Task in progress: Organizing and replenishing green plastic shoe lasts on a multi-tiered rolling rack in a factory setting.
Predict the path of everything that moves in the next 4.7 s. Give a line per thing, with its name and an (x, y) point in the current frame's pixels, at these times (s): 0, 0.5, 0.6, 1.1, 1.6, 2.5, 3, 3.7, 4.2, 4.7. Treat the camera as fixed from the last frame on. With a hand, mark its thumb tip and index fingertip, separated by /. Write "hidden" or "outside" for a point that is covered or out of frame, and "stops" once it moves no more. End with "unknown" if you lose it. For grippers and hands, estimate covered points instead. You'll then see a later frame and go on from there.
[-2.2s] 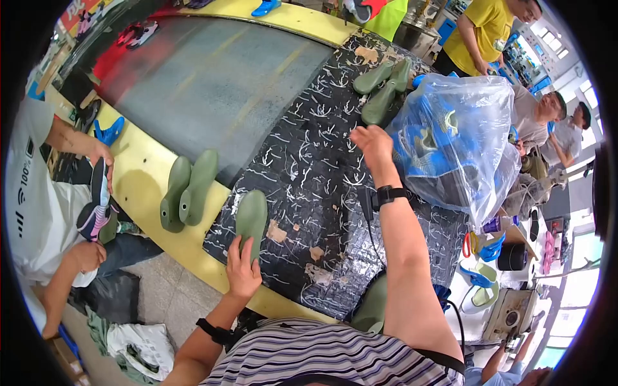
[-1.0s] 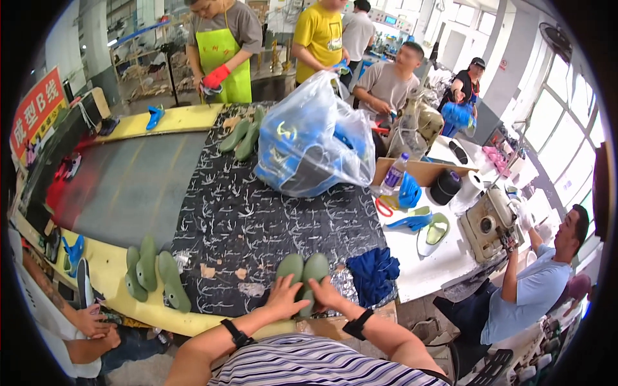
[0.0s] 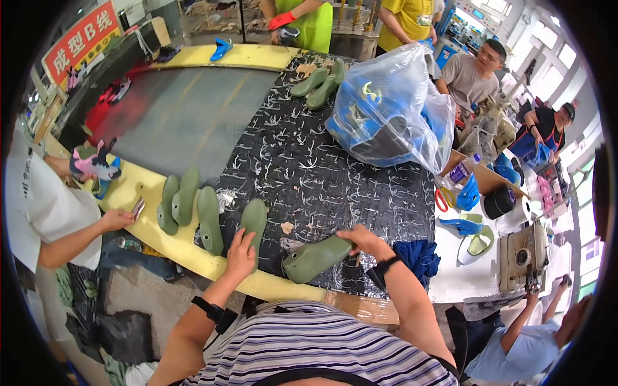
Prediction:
green plastic shoe last: (252, 230) (252, 221) (254, 220) (252, 227) (231, 228) hidden hidden hidden hidden hidden
green plastic shoe last: (317, 259) (326, 159) (329, 130) (314, 122) stops
left hand: (253, 249)/(253, 234) (255, 250)/(255, 235) (255, 249)/(256, 235) (248, 248)/(249, 233) (228, 230)/(227, 217) (414, 266)/(425, 255) (387, 325)/(403, 324) outside/(374, 383) outside (363, 385)/(363, 379)
right hand: (337, 233)/(342, 241) (351, 174)/(355, 173) (341, 147)/(349, 146) (354, 259)/(354, 253) (380, 307)/(384, 298) outside unknown

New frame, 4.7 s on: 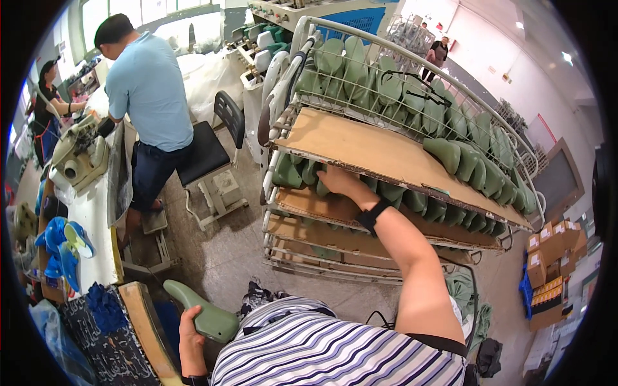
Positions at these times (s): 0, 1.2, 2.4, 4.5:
green plastic shoe last: (205, 314) outside outside outside
green plastic shoe last: (326, 183) (244, 294) hidden outside
left hand: (198, 307)/(200, 302) outside (163, 345)/(150, 333) (355, 227)/(339, 213)
right hand: (319, 172)/(321, 157) (277, 278)/(271, 274) (246, 266)/(247, 266) (425, 200)/(426, 195)

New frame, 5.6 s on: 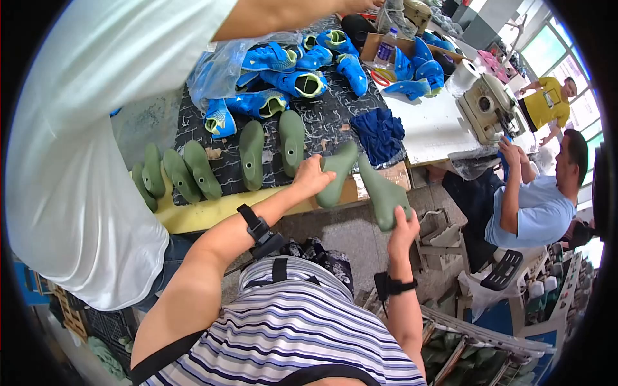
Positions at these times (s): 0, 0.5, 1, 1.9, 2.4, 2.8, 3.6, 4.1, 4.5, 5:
green plastic shoe last: (252, 154) (252, 154) (241, 142) hidden hidden hidden hidden (223, 160) stops
green plastic shoe last: (292, 142) (294, 136) (259, 139) hidden hidden hidden hidden (244, 148) stops
green plastic shoe last: (336, 174) (321, 153) (289, 139) hidden hidden hidden hidden (270, 150) stops
green plastic shoe last: (384, 195) (344, 141) (312, 137) hidden hidden hidden hidden (293, 142) stops
green plastic shoe last: outside outside outside outside outside outside outside (379, 384) (392, 342) (404, 260)
green plastic shoe last: outside outside outside outside outside outside hidden (477, 374) (392, 186) (327, 129)
left hand: (332, 176)/(320, 163) (304, 164)/(289, 142) (252, 167)/(242, 147) (396, 253)/(407, 250) outside unknown
right hand: (398, 209)/(397, 206) (338, 162)/(350, 147) (282, 164)/(300, 144) outside unknown

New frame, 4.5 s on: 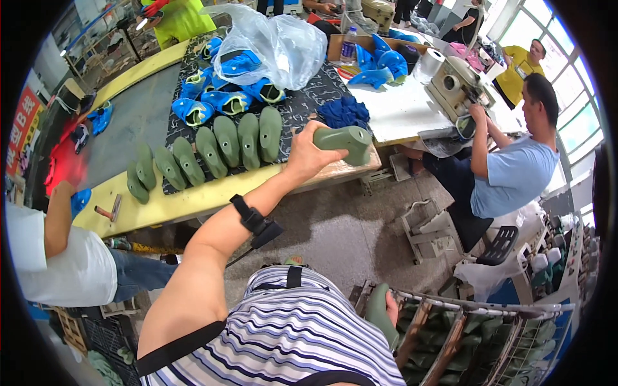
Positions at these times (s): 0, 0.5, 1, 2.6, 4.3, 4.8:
green plastic shoe last: (380, 315) (375, 218) (318, 118) (298, 111) stops
green plastic shoe last: (344, 143) (294, 116) (296, 121) (283, 124) stops
large clear plastic bag: (270, 48) (270, 48) (270, 48) (235, 28) (341, 113) (300, 125)
left hand: (345, 156)/(330, 135) (299, 137)/(288, 121) (297, 141)/(283, 130) (232, 94)/(218, 91) (340, 145)/(349, 136) (255, 92)/(267, 86)
right hand: (391, 291)/(379, 296) (371, 195)/(362, 201) (317, 111)/(319, 106) (243, 58)/(239, 60) (386, 126)/(384, 129) (353, 85)/(351, 92)

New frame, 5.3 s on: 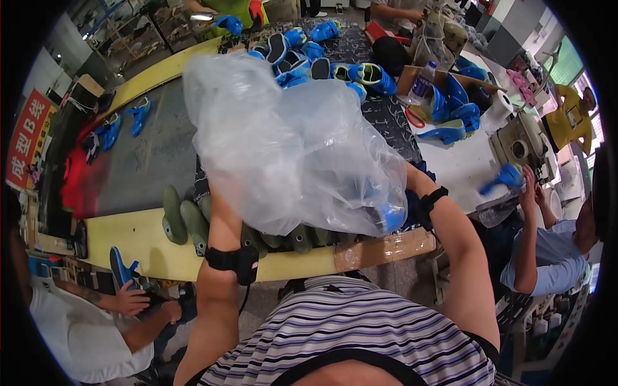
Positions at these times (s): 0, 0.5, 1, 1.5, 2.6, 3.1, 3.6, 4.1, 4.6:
large clear plastic bag: (295, 150) (276, 41) (252, 54) (344, 191) (473, 323) (477, 351) (481, 341) (485, 345) (500, 353)
left hand: (272, 168)/(286, 155) (251, 41)/(262, 38) (212, 104)/(225, 98) (270, 209)/(283, 212) (474, 337)/(475, 336) (499, 346)/(502, 345) (513, 338)/(513, 337) (509, 320)/(509, 322) (501, 321)/(496, 322)
right hand: (376, 120)/(374, 124) (357, 36)/(352, 41) outside (401, 228)/(400, 224) (469, 340)/(471, 337) (473, 362)/(472, 362) (479, 361)/(479, 357) (483, 358)/(484, 353) (501, 351)/(498, 354)

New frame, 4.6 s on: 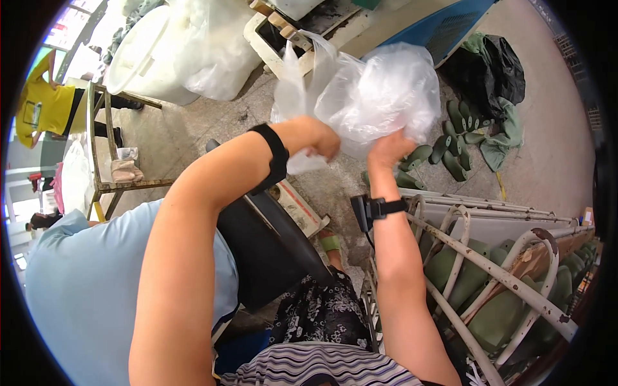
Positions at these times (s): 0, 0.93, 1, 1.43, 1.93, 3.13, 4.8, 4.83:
green plastic shoe last: hidden hidden hidden hidden hidden (428, 380) outside outside
large clear plastic bag: (391, 96) (370, 180) (370, 180) (370, 180) hidden hidden hidden hidden
small clear plastic bag with handles: (307, 106) (346, 233) (366, 266) (398, 357) hidden hidden hidden hidden
left hand: (307, 155)/(313, 160) (351, 221)/(362, 195) (368, 255)/(380, 227) (387, 358)/(394, 342) unknown
right hand: (388, 112)/(395, 107) (393, 203)/(389, 201) (393, 233)/(388, 230) outside unknown

